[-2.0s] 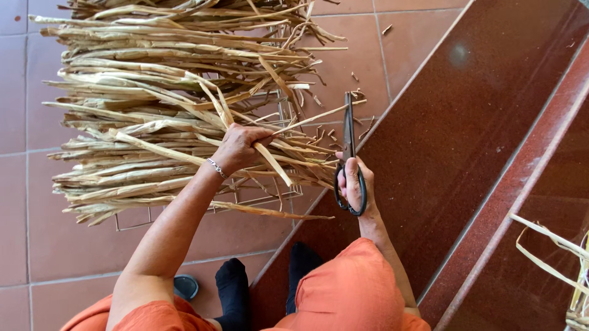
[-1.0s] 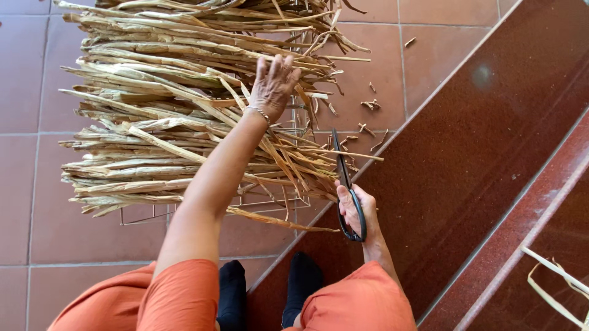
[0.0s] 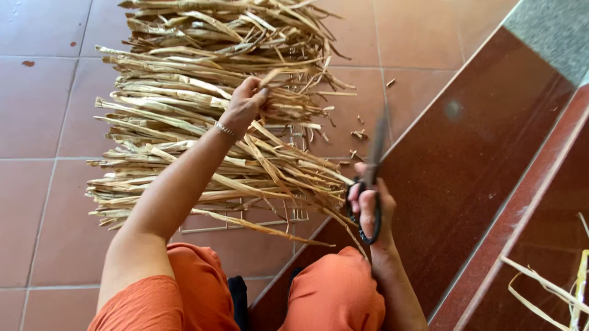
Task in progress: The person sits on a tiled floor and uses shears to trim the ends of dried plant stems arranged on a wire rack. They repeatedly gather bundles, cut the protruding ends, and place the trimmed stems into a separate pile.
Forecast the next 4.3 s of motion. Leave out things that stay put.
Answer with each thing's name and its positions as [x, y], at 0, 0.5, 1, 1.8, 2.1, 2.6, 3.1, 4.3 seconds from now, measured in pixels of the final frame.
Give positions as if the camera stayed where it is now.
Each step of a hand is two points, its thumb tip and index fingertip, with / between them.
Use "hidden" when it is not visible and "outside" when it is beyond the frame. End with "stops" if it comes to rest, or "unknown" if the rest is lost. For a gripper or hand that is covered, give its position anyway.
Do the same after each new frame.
black-handled shears: [371, 177] [323, 162] [326, 170] [332, 143] [345, 148] [334, 180] [331, 172] [313, 203]
bunch of tan dried stems: [244, 95] [250, 115] [252, 121] [256, 128] [255, 126] [253, 114] [260, 127] hidden
left hand: [269, 87]/[270, 90] [276, 105]/[277, 105] [282, 119]/[286, 113] [280, 131]/[288, 127] [281, 129]/[289, 125] [278, 111]/[281, 108] [289, 132]/[293, 126] [282, 125]/[284, 116]
right hand: [369, 193]/[360, 168] [321, 168]/[316, 155] [328, 174]/[314, 173] [351, 145]/[320, 143] [354, 150]/[332, 151] [352, 189]/[324, 180] [338, 176]/[319, 174] [310, 207]/[305, 210]

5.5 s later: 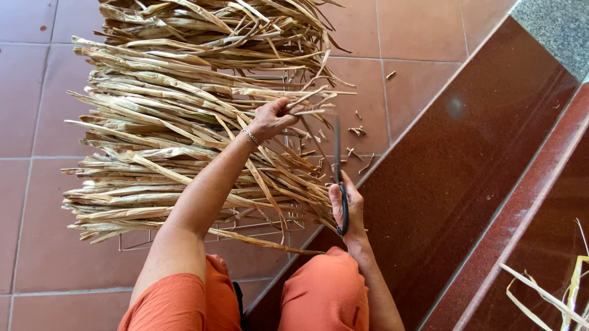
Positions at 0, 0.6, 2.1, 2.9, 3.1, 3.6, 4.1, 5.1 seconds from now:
black-handled shears: [338, 175] [332, 163] [351, 187] [362, 169] [364, 179] [376, 186] [323, 156] [322, 189]
bunch of thin dried stems: [258, 115] [259, 117] [267, 105] [267, 122] [265, 138] hidden hidden hidden
left hand: [296, 120]/[294, 113] [295, 114]/[301, 113] [301, 102]/[302, 100] [296, 141]/[298, 129] [305, 152]/[305, 141] [299, 114]/[299, 109] [298, 124]/[294, 123] [283, 131]/[272, 122]
right hand: [331, 187]/[336, 170] [320, 172]/[332, 151] [358, 203]/[342, 181] [369, 173]/[345, 172] [364, 187]/[348, 181] [371, 194]/[365, 181] [317, 160]/[317, 158] [314, 196]/[317, 192]

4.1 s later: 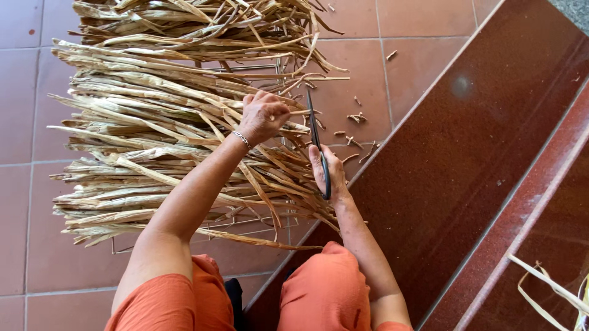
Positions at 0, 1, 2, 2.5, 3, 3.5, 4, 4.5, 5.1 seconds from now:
black-handled shears: [318, 145] [320, 178] [316, 173] [319, 165] [315, 157] [322, 155] [319, 157] [361, 189] [342, 171]
left hand: [290, 115]/[286, 114] [278, 124]/[266, 116] [288, 122]/[281, 123] [289, 117]/[287, 116] [293, 125]/[286, 114] [285, 111]/[283, 104] [290, 125]/[289, 121] [298, 143]/[293, 127] [298, 136]/[292, 130]
right hand: [311, 150]/[313, 148] [311, 186]/[315, 183] [309, 179]/[312, 182] [311, 174]/[318, 162] [310, 162]/[312, 166] [315, 163]/[320, 158] [312, 158]/[315, 161] [362, 195]/[352, 189] [338, 179]/[338, 170]

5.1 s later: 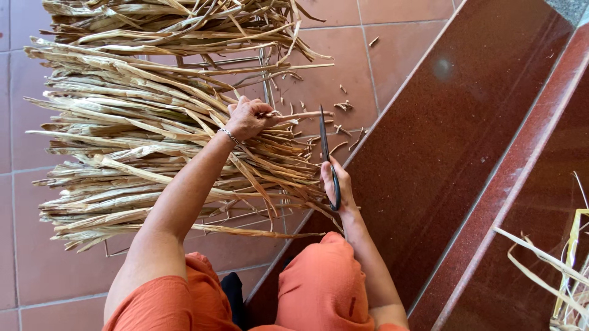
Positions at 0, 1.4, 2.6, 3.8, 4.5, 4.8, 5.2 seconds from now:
black-handled shears: [327, 156] [328, 154] [302, 147] [331, 115] [375, 152] [380, 155] [403, 174]
long curved dried stem: [239, 232] [239, 232] [239, 232] [239, 232] [239, 232] [239, 232] [213, 182]
left hand: [279, 123]/[273, 117] [250, 101]/[243, 86] [264, 106]/[264, 100] [255, 84]/[258, 83] [215, 176]/[206, 121] [209, 237]/[229, 164] [213, 181]/[212, 135]
right hand: [323, 165]/[323, 155] [324, 162]/[317, 159] [291, 157]/[300, 141] [339, 106]/[320, 119] [362, 154]/[376, 150] [368, 159]/[383, 155] [388, 179]/[404, 175]

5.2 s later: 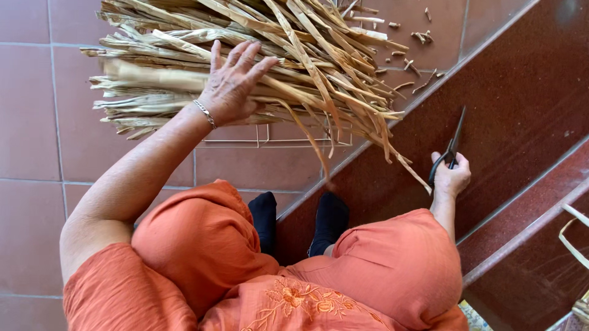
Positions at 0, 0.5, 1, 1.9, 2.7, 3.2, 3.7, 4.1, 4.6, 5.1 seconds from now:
black-handled shears: [452, 151] [455, 149] [381, 152] [402, 131] [365, 157] [381, 147] [484, 161] [415, 165] [377, 139] [446, 155]
long curved dried stem: [281, 103] [294, 132] [294, 132] [294, 132] [323, 47] hidden hidden hidden hidden hidden
left hand: [264, 110]/[276, 58] [309, 123]/[308, 117] [343, 92]/[342, 86] [310, 120]/[301, 113] [275, 89]/[268, 65] [277, 140]/[275, 141] [288, 132]/[299, 133] [314, 92]/[317, 83] [335, 110]/[330, 102] [282, 145]/[321, 78]
right hand: [434, 152]/[453, 152] [446, 163]/[441, 148] [372, 172]/[380, 143] [398, 152]/[388, 133] [366, 171]/[357, 158] [400, 159]/[371, 152] [498, 183]/[466, 146] [412, 193]/[409, 151] [373, 162]/[368, 133] [433, 155]/[441, 153]

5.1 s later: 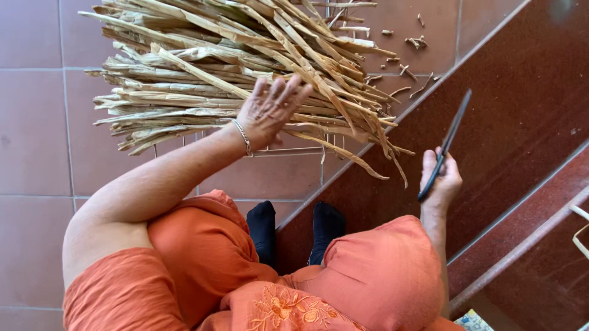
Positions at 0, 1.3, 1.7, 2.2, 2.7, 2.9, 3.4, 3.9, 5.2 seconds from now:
black-handled shears: [443, 152] [441, 142] [440, 144] [443, 147] [439, 150] [440, 151] [456, 141] [391, 125] [387, 114]
thick bundle of dried stems: [239, 87] [262, 60] [242, 18] [244, 33] [244, 33] [244, 33] [244, 33] hidden hidden
handful of long dried stems: hidden hidden hidden [214, 96] [214, 96] [220, 93] [230, 94] [240, 76] outside
left hand: [276, 152]/[309, 84] [289, 71]/[292, 51] [283, 13]/[287, 0] [284, 109]/[294, 96] [261, 100]/[278, 98] [271, 112]/[274, 100] [294, 99]/[291, 91] [297, 61]/[303, 54] outside
right hand: [429, 152]/[437, 150] [426, 160]/[447, 147] [425, 162]/[447, 148] [429, 163]/[448, 150] [425, 165]/[446, 152] [424, 165]/[448, 152] [444, 153]/[450, 137] [379, 149]/[385, 115] [382, 126]/[373, 116]

